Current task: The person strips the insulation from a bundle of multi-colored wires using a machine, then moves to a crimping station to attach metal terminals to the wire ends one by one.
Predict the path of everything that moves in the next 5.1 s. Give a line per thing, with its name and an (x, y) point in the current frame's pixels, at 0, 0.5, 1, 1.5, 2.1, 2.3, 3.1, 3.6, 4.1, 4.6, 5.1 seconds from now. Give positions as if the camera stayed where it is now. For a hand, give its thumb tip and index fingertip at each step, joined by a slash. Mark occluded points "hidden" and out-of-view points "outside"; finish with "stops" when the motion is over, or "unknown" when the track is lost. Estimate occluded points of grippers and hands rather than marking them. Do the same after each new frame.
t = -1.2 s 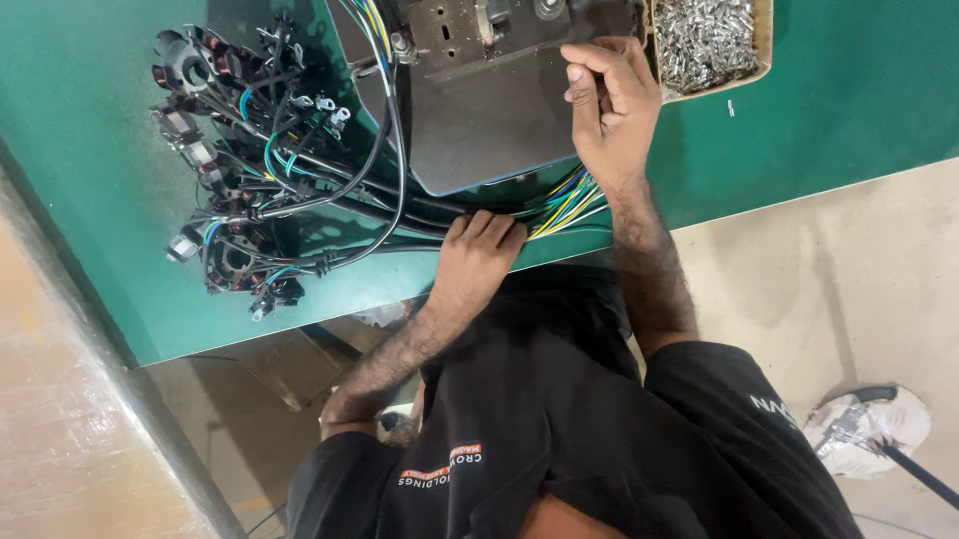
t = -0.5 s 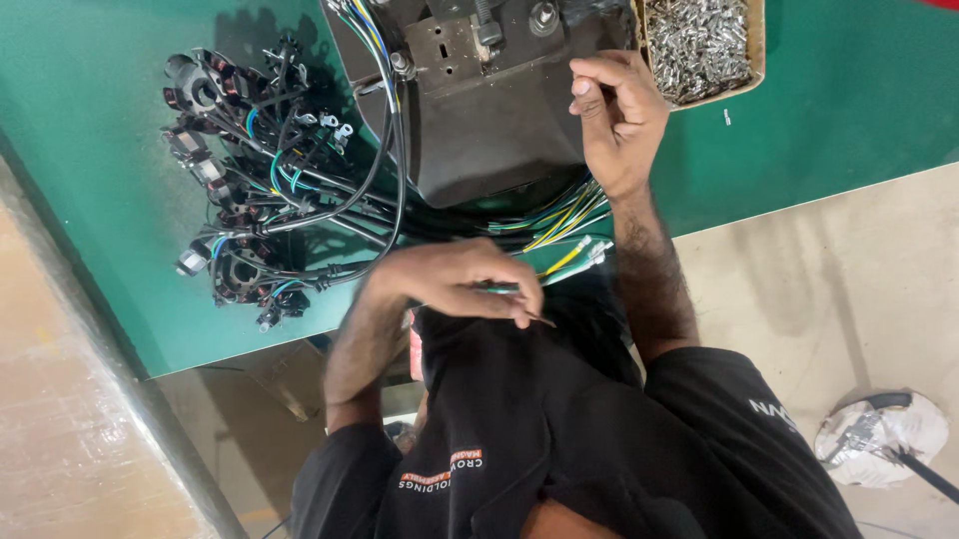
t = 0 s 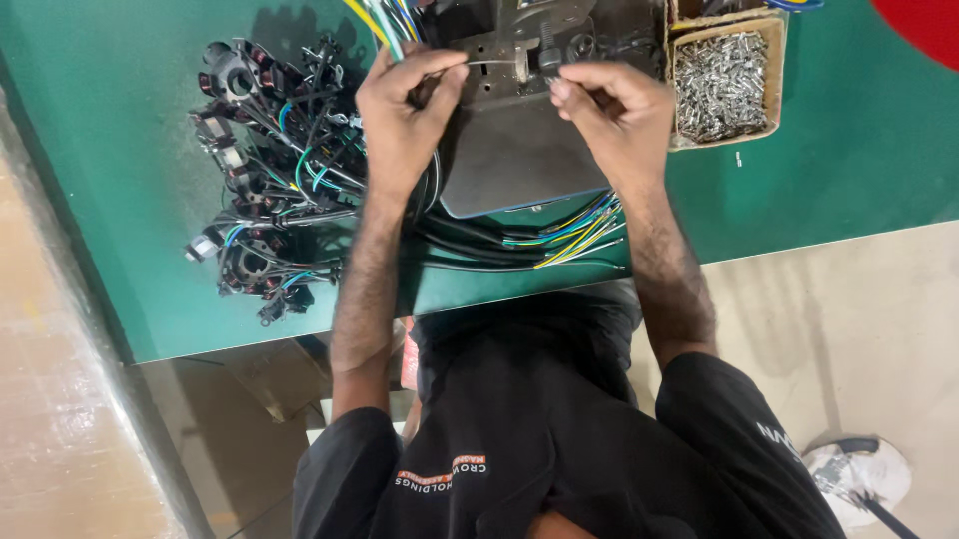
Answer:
black cable with multi-colored wires: (387, 33) (406, 42) (408, 38) (414, 53) (420, 71) (420, 71) (420, 71) hidden hidden hidden hidden
black cable with multi-colored wires: hidden hidden hidden hidden (555, 259) (568, 260) (497, 154) (429, 62) (436, 62) (435, 66) (422, 65)
small metal terminal: (550, 81) (533, 60) hidden hidden hidden hidden hidden hidden hidden hidden hidden
left hand: (455, 69)/(450, 52) (476, 70)/(468, 52) (473, 67)/(467, 50) (432, 31)/(365, 12) (546, 276)/(540, 262) (554, 278)/(551, 269) (511, 181)/(510, 168) (466, 81)/(462, 71) (477, 78)/(472, 70) (457, 72)/(452, 62) (430, 71)/(369, 41)
right hand: (565, 88)/(568, 72) (549, 55)/(541, 51) (552, 47)/(541, 44) (717, 109)/(729, 77) (741, 75)/(739, 72) (759, 71)/(763, 50) (669, 120)/(673, 108) (549, 78)/(552, 62) (548, 65)/(544, 59) (554, 61)/(546, 48) (708, 111)/(723, 85)

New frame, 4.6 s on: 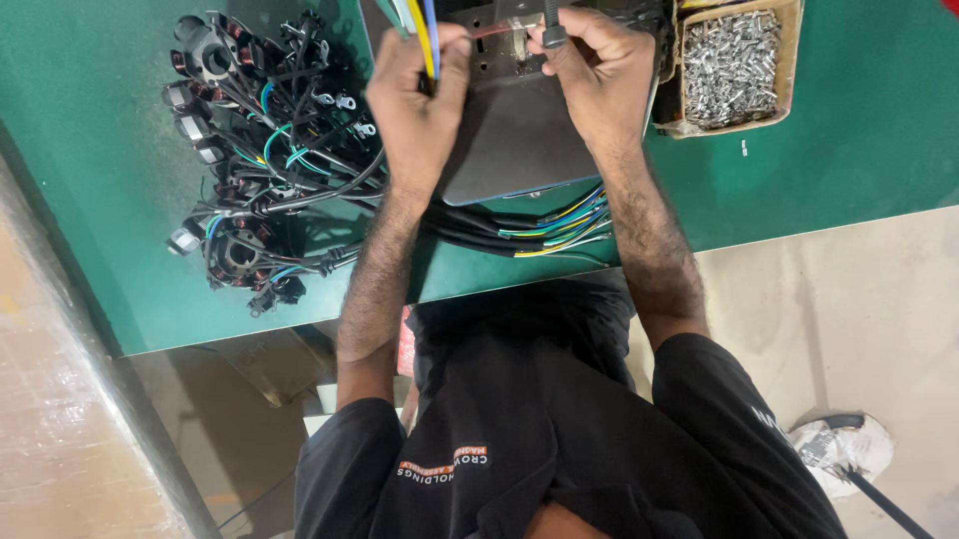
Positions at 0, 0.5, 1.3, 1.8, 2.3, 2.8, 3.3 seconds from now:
black cable with multi-colored wires: hidden hidden (555, 244) (558, 280) (321, 52) (391, 26) (404, 13)
small metal terminal: hidden hidden hidden hidden (653, 89) (540, 59) (530, 24)
left hand: (448, 43)/(442, 32) (418, 41)/(351, 8) (538, 247)/(534, 236) (542, 289)/(547, 281) (392, 112)/(392, 107) (461, 64)/(454, 52) (479, 46)/(470, 27)
right hand: (552, 31)/(544, 17) (712, 85)/(729, 57) (716, 62)/(723, 43) (779, 51)/(785, 26) (682, 86)/(682, 71) (554, 69)/(553, 53) (553, 28)/(547, 16)

